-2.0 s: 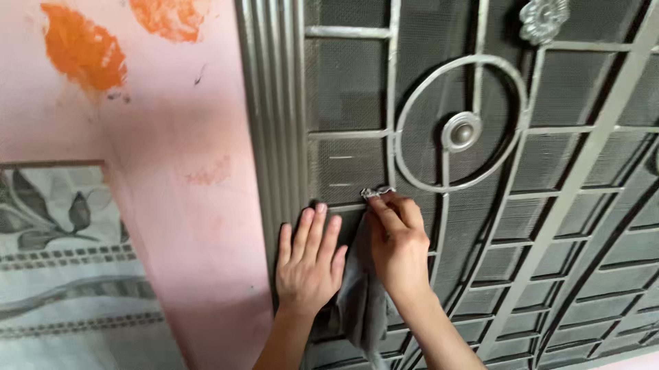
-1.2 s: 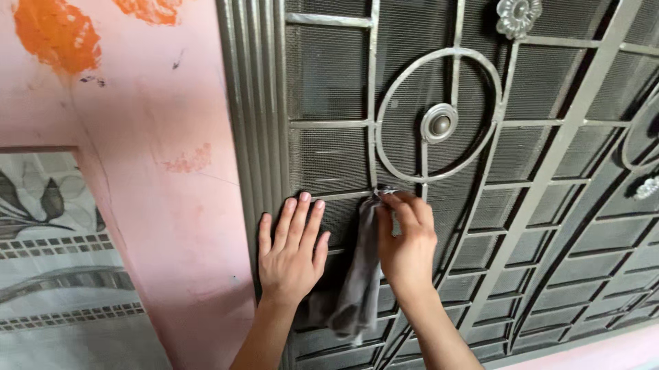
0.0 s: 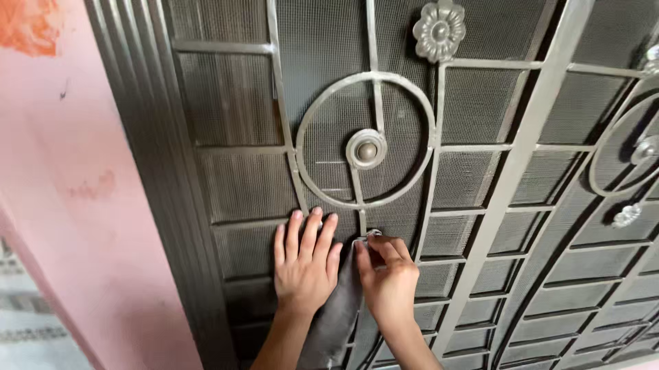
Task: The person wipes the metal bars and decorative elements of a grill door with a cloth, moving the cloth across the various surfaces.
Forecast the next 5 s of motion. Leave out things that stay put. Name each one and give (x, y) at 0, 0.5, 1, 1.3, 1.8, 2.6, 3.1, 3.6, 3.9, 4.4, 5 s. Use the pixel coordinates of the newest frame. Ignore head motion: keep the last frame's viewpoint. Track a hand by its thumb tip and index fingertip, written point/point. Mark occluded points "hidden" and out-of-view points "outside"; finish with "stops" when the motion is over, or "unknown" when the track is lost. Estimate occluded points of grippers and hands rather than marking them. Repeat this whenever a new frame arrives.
grey cloth: (335, 313) (347, 321) (344, 324) (350, 334) (353, 325) (363, 326) (388, 297) (398, 284) (429, 259) (402, 285) (424, 295)
left hand: (339, 245)/(332, 217) (343, 247)/(334, 218) (342, 242)/(333, 215) (344, 242)/(335, 216) (342, 243)/(334, 216) (343, 245)/(334, 216) (343, 244)/(334, 216) (345, 247)/(335, 218) (346, 244)/(334, 216) (380, 232)/(365, 198) (399, 227)/(384, 188)
right hand: (361, 247)/(369, 241) (362, 240)/(371, 235) (360, 264)/(372, 259) (363, 261)/(374, 258) (362, 244)/(368, 240) (365, 249)/(371, 242) (391, 202)/(394, 187) (432, 215)/(417, 188) (447, 167)/(454, 155) (431, 199)/(441, 195) (441, 217)/(440, 203)

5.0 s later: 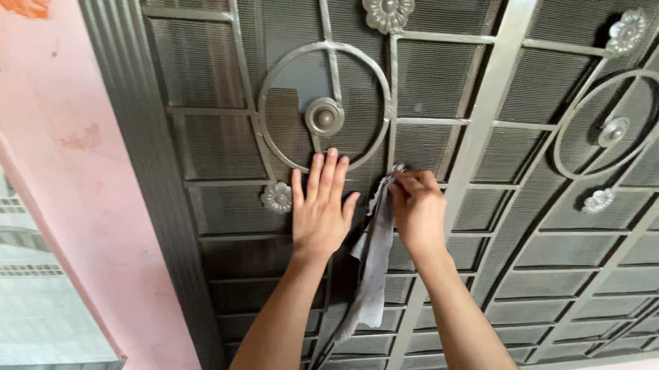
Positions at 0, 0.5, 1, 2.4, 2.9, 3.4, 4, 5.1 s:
grey cloth: (373, 257) (401, 260) (404, 253) (390, 204) (417, 225) (402, 206) (372, 165) (361, 256)
left hand: (357, 194)/(342, 156) (349, 191)/(341, 159) (357, 193)/(338, 159) (357, 194)/(339, 158) (369, 197)/(336, 158) (364, 198)/(334, 158) (337, 215)/(335, 158) (342, 213)/(338, 157)
right hand: (395, 186)/(395, 172) (431, 192)/(430, 177) (410, 189)/(407, 180) (420, 127)/(420, 109) (443, 130)/(444, 113) (455, 129)/(449, 110) (394, 68)/(398, 48) (385, 189)/(388, 183)

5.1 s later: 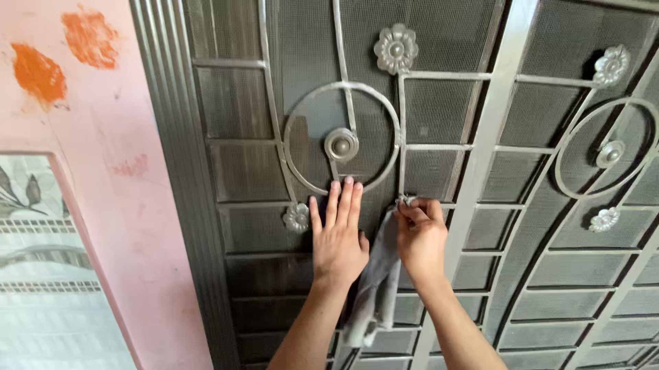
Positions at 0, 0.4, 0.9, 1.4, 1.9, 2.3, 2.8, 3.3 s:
grey cloth: (378, 275) (384, 284) (407, 279) (337, 273) (338, 294) (294, 291) (275, 278) (240, 273)
left hand: (359, 234)/(355, 183) (348, 245)/(349, 191) (331, 233)/(332, 194) (314, 229)/(302, 193) (312, 229)/(299, 192) (287, 237)/(294, 194) (245, 229)/(230, 197) (240, 231)/(226, 199)
right hand: (399, 211)/(402, 206) (409, 220)/(406, 207) (421, 211)/(422, 205) (359, 213)/(358, 205) (344, 213)/(344, 206) (295, 221)/(296, 210) (286, 223)/(287, 213) (260, 213)/(257, 202)

